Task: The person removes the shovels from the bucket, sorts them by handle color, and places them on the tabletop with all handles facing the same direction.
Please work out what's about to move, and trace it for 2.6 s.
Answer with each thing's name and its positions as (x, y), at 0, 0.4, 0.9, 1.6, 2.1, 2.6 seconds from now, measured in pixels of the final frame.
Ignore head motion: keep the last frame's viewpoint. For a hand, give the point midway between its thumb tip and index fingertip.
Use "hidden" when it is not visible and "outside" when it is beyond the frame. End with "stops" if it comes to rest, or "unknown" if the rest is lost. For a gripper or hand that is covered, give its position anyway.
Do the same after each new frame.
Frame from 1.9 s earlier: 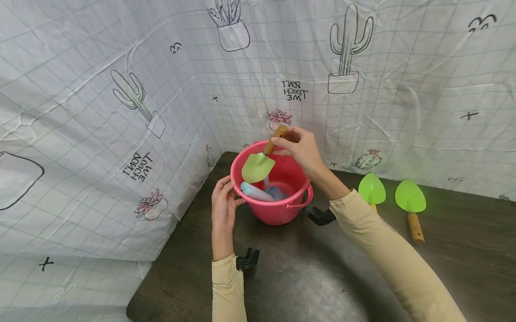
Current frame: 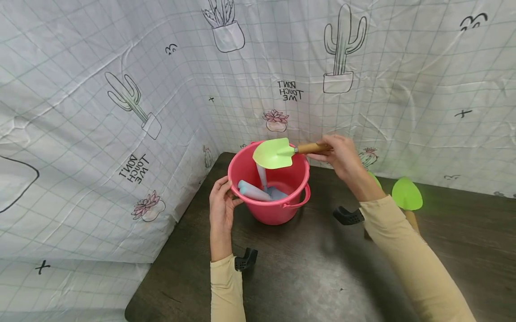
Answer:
pale green shovel with wooden handle: (293, 151) (297, 153) (307, 148) (340, 148) (359, 151) (375, 159)
right hand: (328, 141) (334, 146) (330, 151) (352, 158) (372, 162) (388, 172)

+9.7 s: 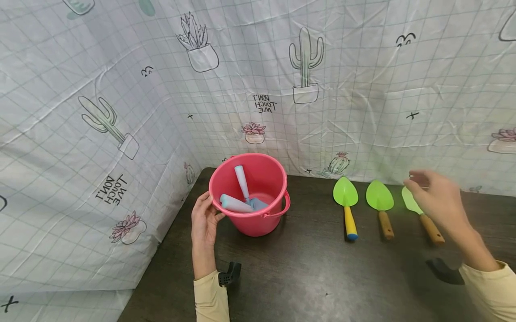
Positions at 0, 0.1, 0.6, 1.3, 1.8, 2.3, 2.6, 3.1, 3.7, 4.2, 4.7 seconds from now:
right hand: (414, 176) (408, 175) (377, 170) (348, 164) (332, 167) (309, 166) (296, 167) (275, 169) (266, 170) (258, 173) (252, 175)

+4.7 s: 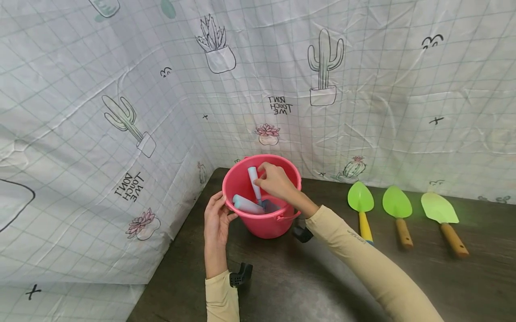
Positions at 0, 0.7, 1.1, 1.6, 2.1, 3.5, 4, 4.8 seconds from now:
light blue shovel with teal-tipped handle: (259, 198) (258, 198) (258, 198) (258, 198) (258, 197) (249, 200) (250, 201) (247, 190)
right hand: (265, 177) (262, 177) (260, 176) (261, 177) (259, 180) (249, 186) (248, 189) (256, 169)

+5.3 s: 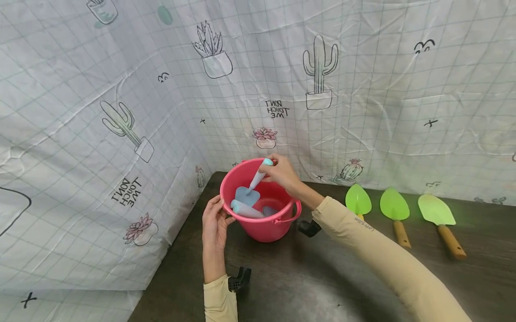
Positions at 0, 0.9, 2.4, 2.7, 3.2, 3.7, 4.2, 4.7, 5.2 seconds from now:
light blue shovel with teal-tipped handle: (253, 184) (259, 183) (284, 175) (290, 174) (300, 177) (320, 181) (338, 194) (352, 204) (362, 215)
right hand: (270, 167) (280, 169) (301, 178) (305, 179) (315, 183) (334, 188) (354, 203) (368, 215) (378, 226)

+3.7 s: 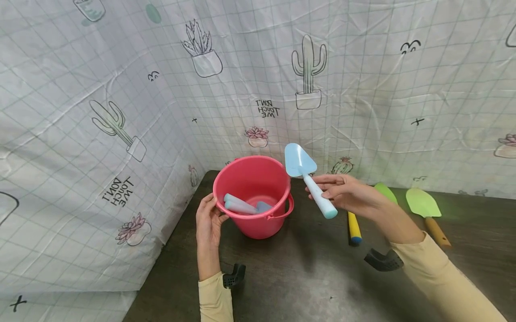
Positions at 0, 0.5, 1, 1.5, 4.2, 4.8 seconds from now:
light blue shovel with teal-tipped handle: (309, 180) (326, 193) (340, 202) (349, 213) hidden (365, 289)
right hand: (322, 187) (341, 202) (355, 213) (365, 224) unknown

